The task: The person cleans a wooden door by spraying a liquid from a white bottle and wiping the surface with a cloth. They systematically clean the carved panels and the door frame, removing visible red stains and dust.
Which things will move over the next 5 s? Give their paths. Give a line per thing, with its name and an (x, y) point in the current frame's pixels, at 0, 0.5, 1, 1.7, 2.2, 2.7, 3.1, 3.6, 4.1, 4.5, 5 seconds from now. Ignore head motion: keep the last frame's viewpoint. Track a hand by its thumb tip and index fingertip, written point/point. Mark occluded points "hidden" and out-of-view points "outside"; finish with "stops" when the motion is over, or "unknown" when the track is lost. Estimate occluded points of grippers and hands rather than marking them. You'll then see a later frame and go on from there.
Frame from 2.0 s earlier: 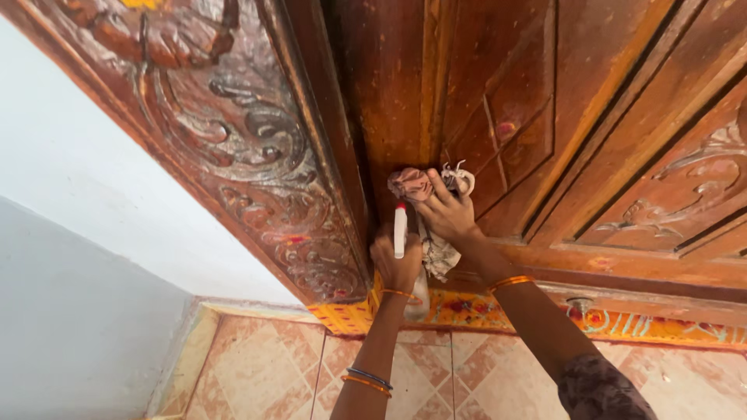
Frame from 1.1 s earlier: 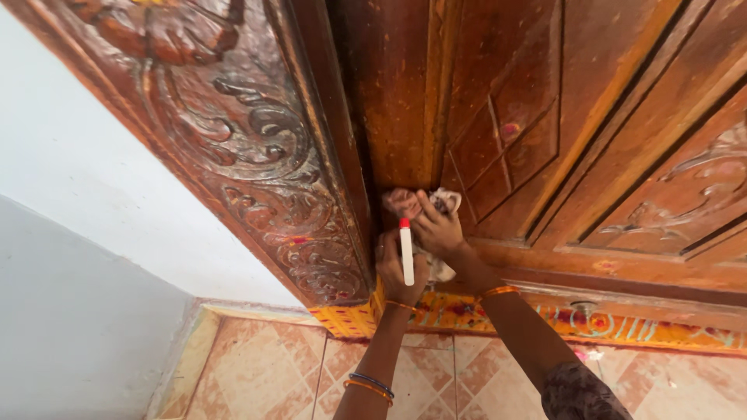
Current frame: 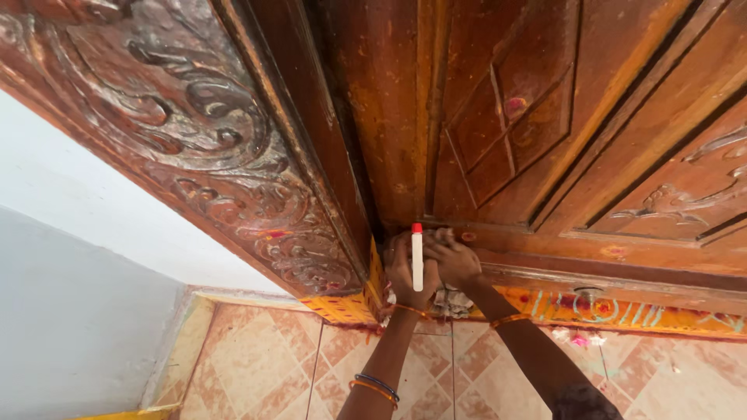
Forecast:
spray bottle with white trigger and red nozzle: (418, 266) (439, 255) (460, 254) (473, 265) (496, 268) (512, 263) (540, 237) (594, 223) (599, 218) (684, 196) outside
pale pinkish cleaning cloth: (447, 271) (501, 188) (520, 209) (513, 283) (589, 221) (553, 264) (602, 266) (680, 165) (735, 136) outside outside
left hand: (425, 257)/(415, 234) (447, 249)/(436, 222) (469, 254)/(465, 238) (481, 261)/(475, 247) (502, 265)/(500, 243) (519, 259)/(515, 242) (552, 235)/(547, 218) (616, 222)/(615, 187) (621, 216)/(624, 185) (723, 198)/(728, 154) outside
right hand: (438, 262)/(427, 245) (500, 191)/(489, 172) (514, 193)/(510, 174) (512, 281)/(502, 270) (581, 204)/(580, 202) (548, 250)/(551, 229) (598, 227)/(606, 196) (672, 133)/(715, 79) (724, 96)/outside (742, 117)/outside outside

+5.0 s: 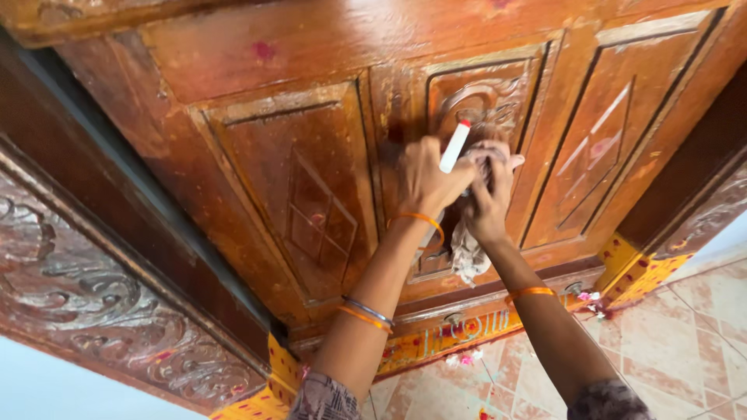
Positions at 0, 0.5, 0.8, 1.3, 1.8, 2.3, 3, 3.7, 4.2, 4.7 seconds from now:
spray bottle with white trigger and red nozzle: (452, 153) (450, 154) (430, 184) (426, 189) (424, 188) (411, 186) (399, 190) (398, 195) (398, 197) (418, 195)
pale pinkish cleaning cloth: (479, 204) (493, 167) (471, 185) (478, 188) (483, 170) (491, 165) (497, 166) (463, 200) (494, 180) (486, 181)
left hand: (461, 161)/(442, 163) (454, 162)/(440, 162) (441, 185)/(439, 177) (437, 189)/(437, 179) (436, 188)/(436, 183) (424, 184)/(422, 178) (413, 187)/(414, 176) (412, 192)/(411, 180) (412, 194)/(410, 181) (430, 193)/(429, 183)
right hand: (466, 180)/(467, 161) (512, 122)/(540, 87) (456, 157)/(464, 127) (461, 165)/(463, 142) (438, 137)/(460, 100) (454, 120)/(461, 98) (501, 106)/(510, 74) (442, 174)/(441, 141) (465, 133)/(486, 104) (459, 145)/(465, 117)

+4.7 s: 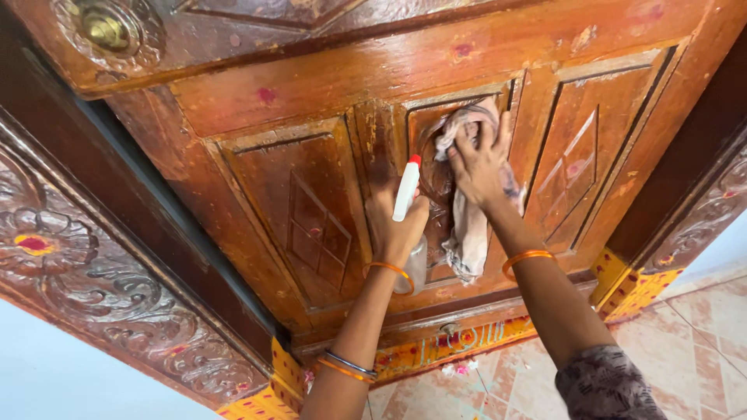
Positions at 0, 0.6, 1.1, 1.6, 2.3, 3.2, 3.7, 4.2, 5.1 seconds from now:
spray bottle with white trigger and red nozzle: (405, 197) (416, 194) (412, 190) (412, 194) (409, 204) (414, 213) (407, 215) (410, 221) (407, 232)
pale pinkish cleaning cloth: (475, 187) (480, 197) (509, 192) (489, 192) (485, 197) (481, 199) (452, 235) (463, 247) (484, 237)
left hand: (416, 196)/(416, 187) (427, 192)/(428, 186) (426, 187)/(424, 172) (425, 191)/(426, 177) (424, 202)/(424, 193) (426, 213)/(426, 206) (419, 216)/(419, 203) (423, 219)/(425, 207) (420, 229)/(420, 217)
right hand: (450, 152)/(457, 126) (479, 151)/(476, 137) (488, 160)/(484, 150) (468, 159)/(468, 135) (480, 161)/(482, 143) (471, 169)/(451, 144) (443, 212)/(435, 189) (455, 224)/(446, 201) (482, 217)/(480, 185)

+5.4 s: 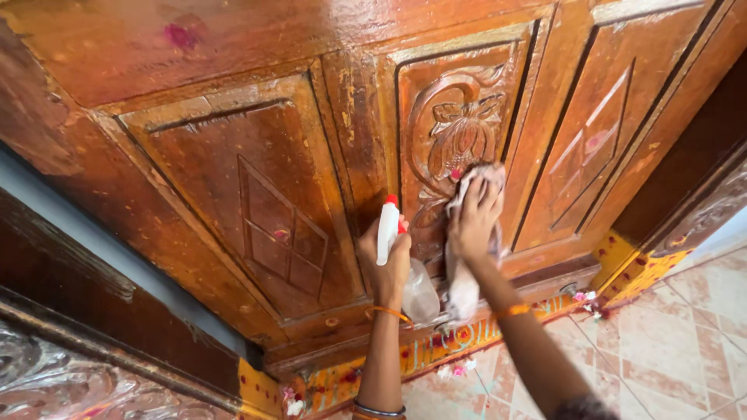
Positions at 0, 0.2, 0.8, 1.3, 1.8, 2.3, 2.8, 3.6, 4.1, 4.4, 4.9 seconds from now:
spray bottle with white trigger and red nozzle: (386, 238) (388, 238) (383, 238) (383, 243) (383, 243) (385, 243) (386, 243) (381, 247) (383, 248) (414, 258) (418, 255)
pale pinkish cleaning cloth: (469, 236) (459, 241) (452, 218) (443, 247) (447, 258) (454, 259) (448, 260) (459, 258) (439, 266) (465, 295) (464, 257)
left hand: (401, 233)/(402, 219) (404, 235)/(401, 213) (398, 233)/(395, 212) (397, 238)/(396, 225) (397, 240)/(398, 227) (400, 238)/(400, 224) (401, 240)/(401, 226) (396, 244)/(398, 231) (399, 246)/(401, 235) (423, 261)/(418, 263) (425, 257)/(421, 257)
right hand: (459, 207)/(479, 175) (437, 216)/(454, 186) (415, 216)/(415, 189) (416, 227)/(425, 202) (431, 228)/(430, 218) (437, 220)/(440, 212) (413, 208)/(417, 204) (460, 207)/(463, 201) (419, 234)/(414, 226) (461, 253)/(462, 248) (476, 232)/(490, 205)

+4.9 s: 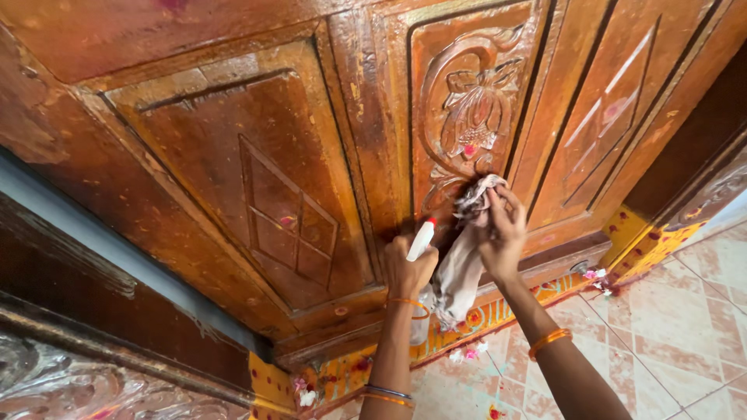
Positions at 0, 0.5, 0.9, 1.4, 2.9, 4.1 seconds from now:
spray bottle with white trigger and red nozzle: (419, 245) (410, 250) (404, 249) (400, 250) (354, 254) (362, 253)
pale pinkish cleaning cloth: (468, 245) (452, 268) (444, 268) (452, 242) (401, 192) (403, 246)
left hand: (426, 246)/(422, 247) (418, 246)/(416, 233) (413, 245)/(409, 229) (408, 248)/(406, 238) (364, 247)/(357, 225) (373, 243)/(369, 229)
right hand: (479, 218)/(495, 188) (452, 238)/(455, 223) (434, 245)/(439, 228) (458, 209)/(462, 193) (383, 126)/(382, 97) (381, 201)/(379, 191)

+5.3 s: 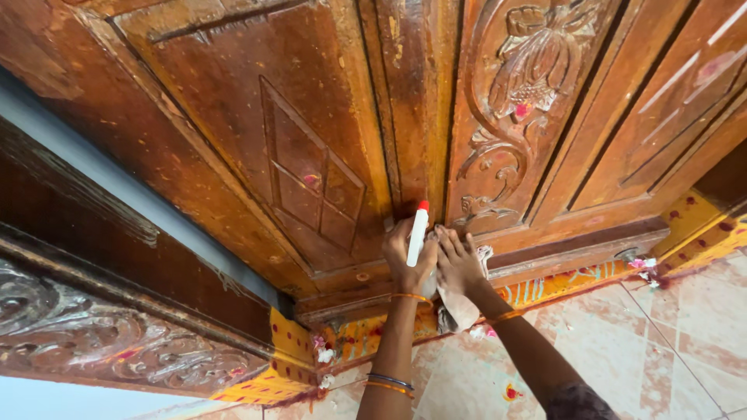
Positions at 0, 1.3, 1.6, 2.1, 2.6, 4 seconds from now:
spray bottle with white trigger and red nozzle: (417, 241) (423, 236) (424, 237) (432, 236) (451, 245) (476, 242)
pale pinkish cleaning cloth: (460, 286) (484, 263) (482, 267) (483, 273) (503, 273) (552, 199)
left hand: (430, 233)/(423, 218) (434, 233)/(431, 217) (434, 232)/(434, 218) (442, 231)/(442, 218) (459, 244)/(461, 225) (485, 239)/(489, 224)
right hand: (441, 269)/(437, 241) (453, 247)/(455, 228) (469, 260)/(452, 238) (479, 252)/(462, 238) (510, 240)/(504, 225) (560, 151)/(563, 133)

